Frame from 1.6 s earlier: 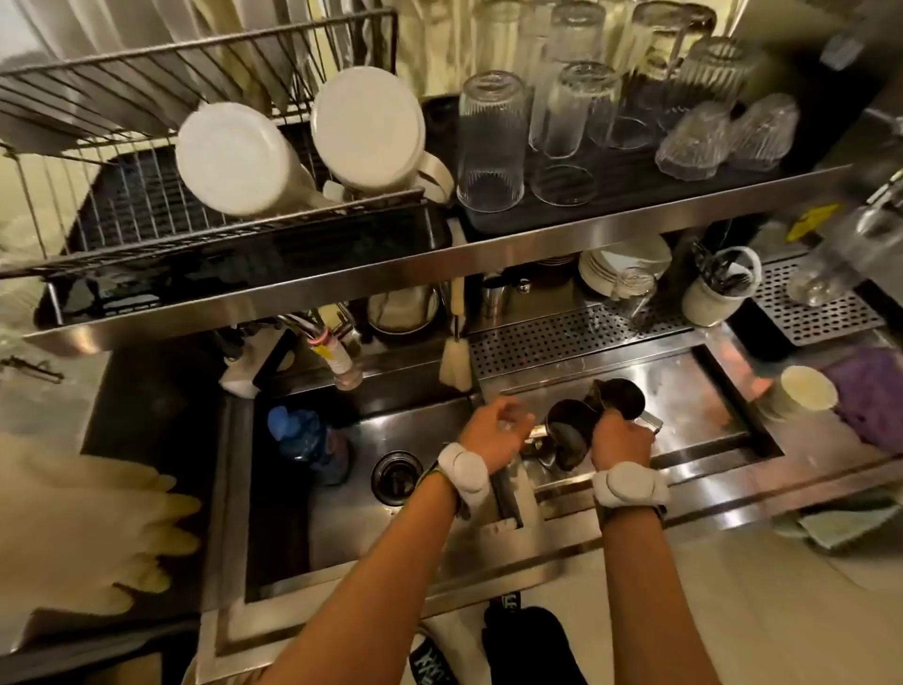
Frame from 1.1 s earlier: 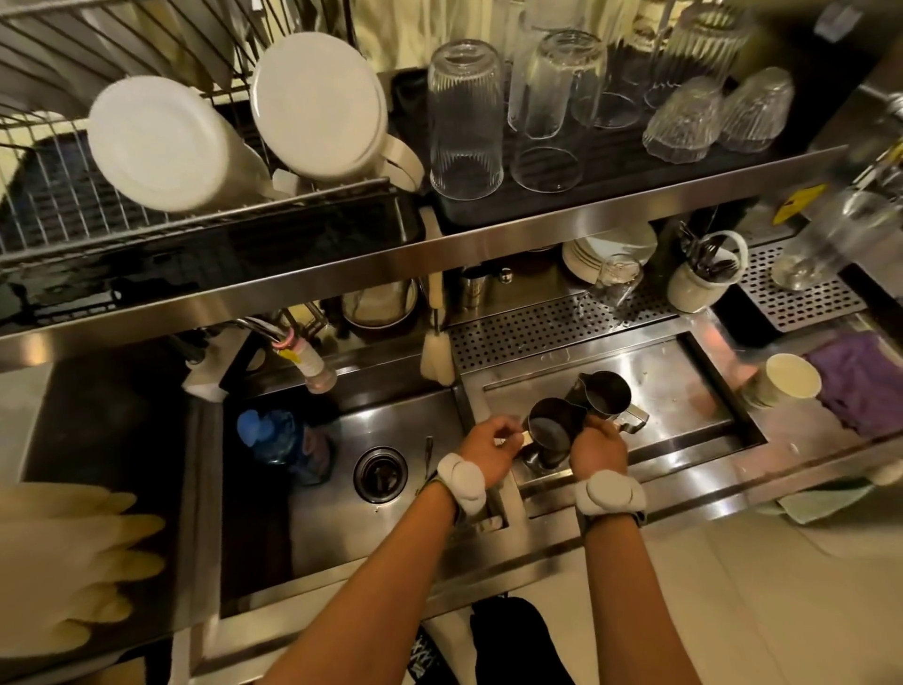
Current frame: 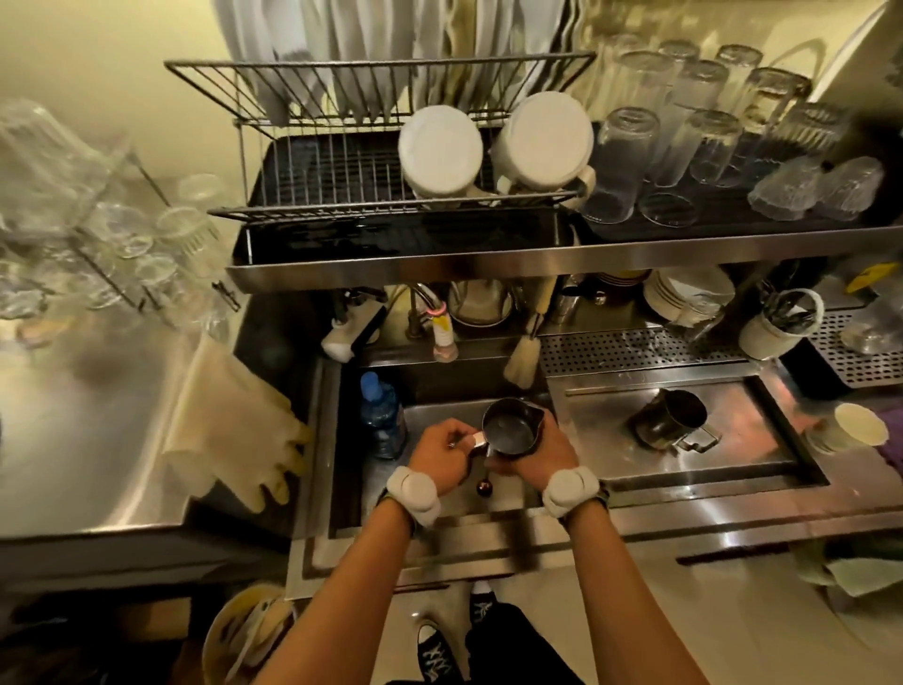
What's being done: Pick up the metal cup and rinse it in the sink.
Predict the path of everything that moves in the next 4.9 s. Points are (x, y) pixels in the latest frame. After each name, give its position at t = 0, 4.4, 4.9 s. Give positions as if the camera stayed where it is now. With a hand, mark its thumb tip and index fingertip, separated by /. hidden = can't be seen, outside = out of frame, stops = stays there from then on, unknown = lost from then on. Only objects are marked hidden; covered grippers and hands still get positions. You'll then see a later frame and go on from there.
small stainless steel cup with handle: (509, 429) (447, 382) (449, 382)
right hand: (488, 462)/(507, 417) (435, 405)/(450, 373) (437, 404)/(454, 372)

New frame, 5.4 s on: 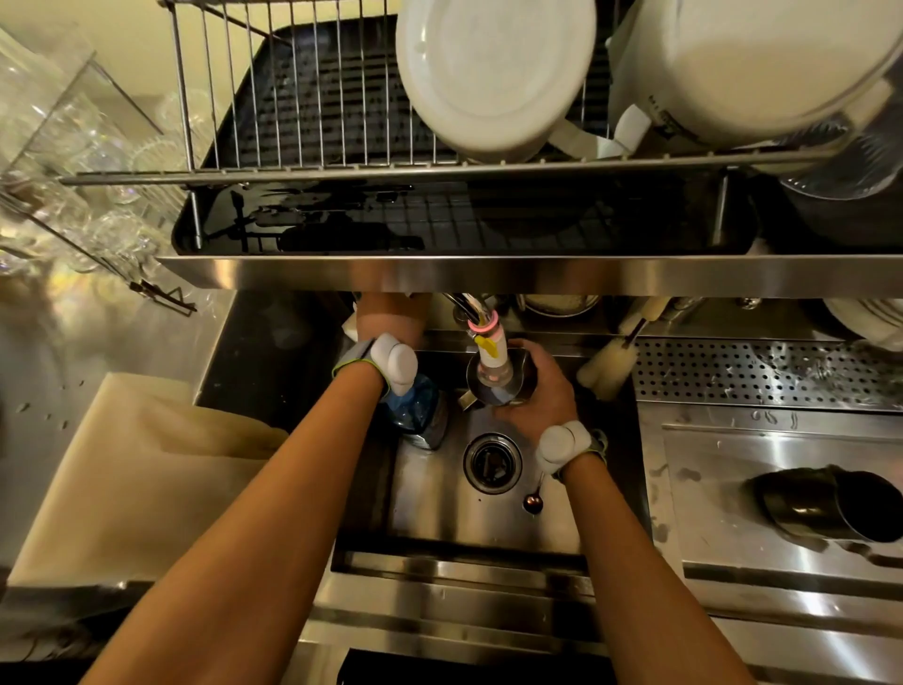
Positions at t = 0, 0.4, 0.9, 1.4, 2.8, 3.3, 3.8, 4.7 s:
small stainless steel cup with handle: (501, 377) (500, 375) (493, 380) (486, 392) (503, 375) (492, 377) (477, 396) (497, 378)
left hand: (408, 288)/(417, 308) (438, 342)/(436, 336) (452, 383)/(449, 383) (444, 373)/(445, 392) (434, 368)/(443, 365) (436, 369)/(445, 366) (440, 381)/(444, 383) (435, 378)/(441, 371)
right hand: (486, 406)/(515, 346) (477, 404)/(508, 340) (463, 411)/(495, 356) (463, 417)/(488, 372) (473, 398)/(506, 351) (471, 413)/(498, 358) (453, 430)/(474, 379) (472, 409)/(507, 362)

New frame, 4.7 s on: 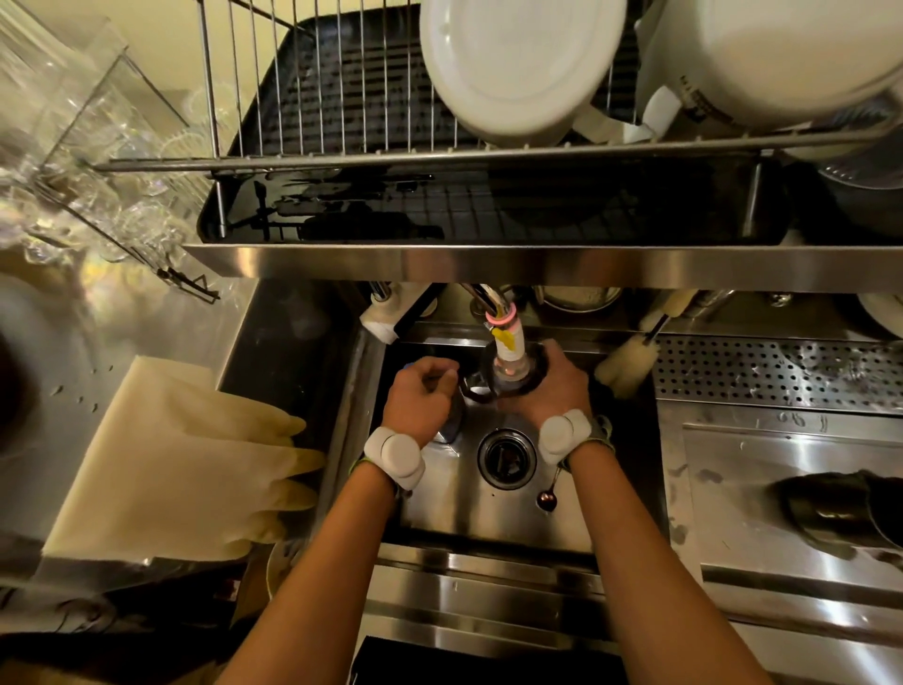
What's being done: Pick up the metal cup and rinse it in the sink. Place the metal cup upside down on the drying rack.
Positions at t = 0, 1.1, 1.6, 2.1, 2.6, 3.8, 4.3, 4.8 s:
small stainless steel cup with handle: (514, 373) (503, 382) (479, 428) (468, 446) (470, 441) (503, 371) (516, 368) (519, 391)
left hand: (451, 371)/(457, 365) (453, 364)/(458, 378) (465, 390)/(475, 378) (462, 390)/(468, 379) (465, 384)/(468, 382) (467, 395)/(473, 399) (484, 397)/(489, 399) (482, 387)/(482, 405)
right hand: (487, 403)/(524, 357) (471, 408)/(501, 373) (478, 419)/(469, 429) (470, 418)/(453, 449) (474, 413)/(457, 443) (491, 405)/(513, 344) (511, 405)/(526, 336) (506, 413)/(524, 352)

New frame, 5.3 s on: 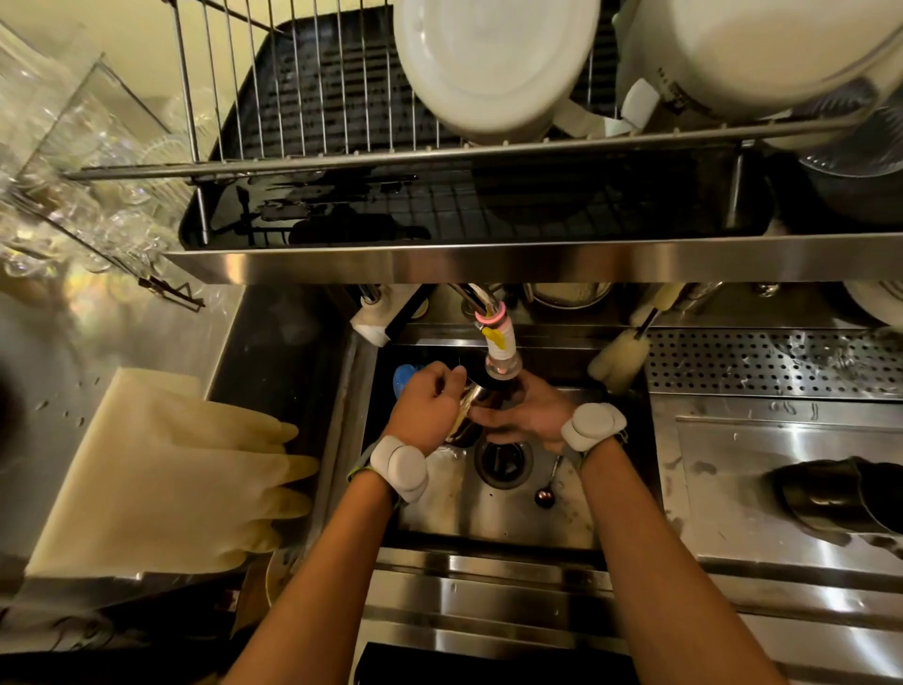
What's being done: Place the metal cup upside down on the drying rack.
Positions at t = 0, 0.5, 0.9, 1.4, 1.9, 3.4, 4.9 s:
small stainless steel cup with handle: (483, 407) (494, 374) (497, 349) (513, 345) (542, 383) (500, 368) (501, 363)
left hand: (461, 365)/(455, 393) (478, 371)/(467, 392) (476, 380)/(473, 385) (478, 374)/(487, 375) (494, 396)/(502, 406) (455, 376)/(463, 384) (465, 384)/(472, 371)
right hand: (475, 420)/(480, 382) (468, 415)/(484, 362) (479, 381)/(505, 322) (501, 382)/(528, 308) (529, 412)/(550, 345) (482, 410)/(501, 336) (485, 397)/(505, 329)

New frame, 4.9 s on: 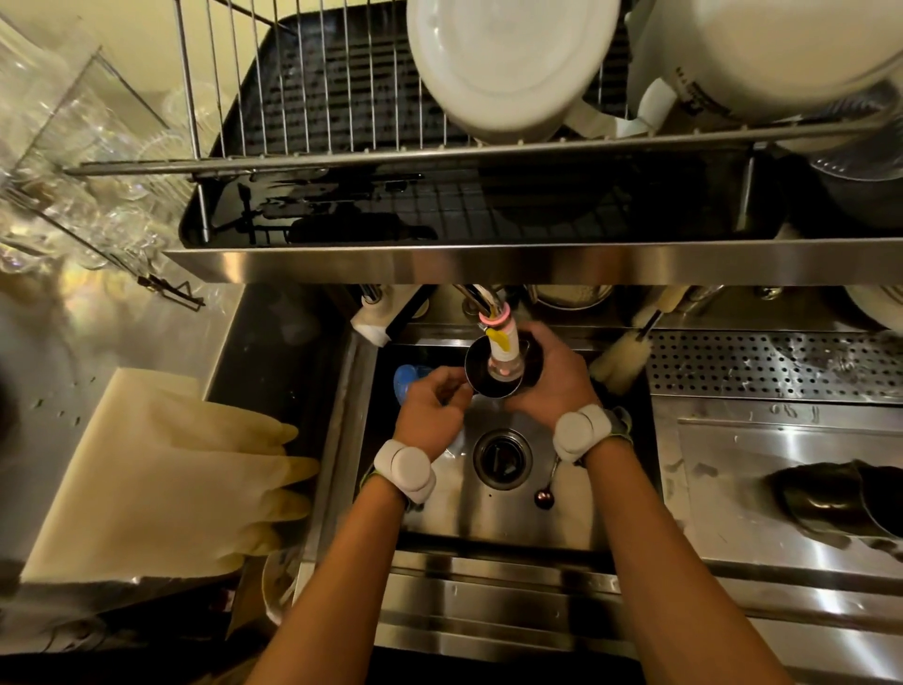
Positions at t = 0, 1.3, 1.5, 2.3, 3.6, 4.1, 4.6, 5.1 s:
small stainless steel cup with handle: (504, 364) (507, 368) (503, 377) (479, 416) (471, 443) (481, 403) (481, 366) (494, 358)
left hand: (467, 385)/(474, 372) (439, 358)/(446, 345) (442, 359)/(452, 347) (453, 369)/(462, 377) (461, 386)/(467, 386) (462, 379)/(469, 384) (461, 366)/(469, 383) (467, 366)/(473, 378)
right hand: (488, 398)/(507, 330) (482, 404)/(509, 351) (480, 417)/(502, 358) (465, 408)/(470, 394) (474, 410)/(463, 446) (469, 401)/(463, 389) (460, 388)/(469, 367) (460, 380)/(497, 336)

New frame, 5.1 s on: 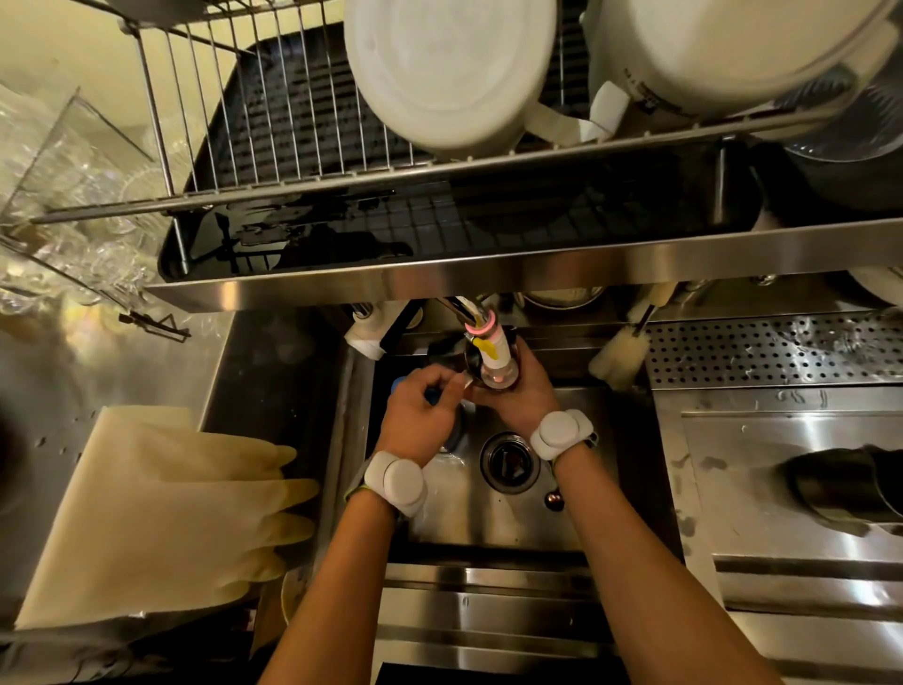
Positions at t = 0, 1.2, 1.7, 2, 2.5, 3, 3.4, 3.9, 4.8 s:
small stainless steel cup with handle: (488, 364) (524, 347) (535, 371) (532, 392) (496, 428) (489, 372) (486, 348) (519, 341) (527, 408)
left hand: (461, 374)/(467, 387) (489, 384)/(499, 370) (506, 415)/(512, 420) (493, 427)/(501, 438) (466, 395)/(468, 431) (461, 384)/(456, 405) (463, 382)/(461, 387) (492, 383)/(504, 369) (481, 426)/(492, 438)
right hand: (456, 389)/(492, 341) (511, 378)/(531, 312) (533, 416)/(532, 331) (527, 428)/(526, 355) (494, 435)/(499, 381) (467, 416)/(487, 354) (471, 377)/(498, 325) (504, 365)/(525, 306) (515, 432)/(518, 367)

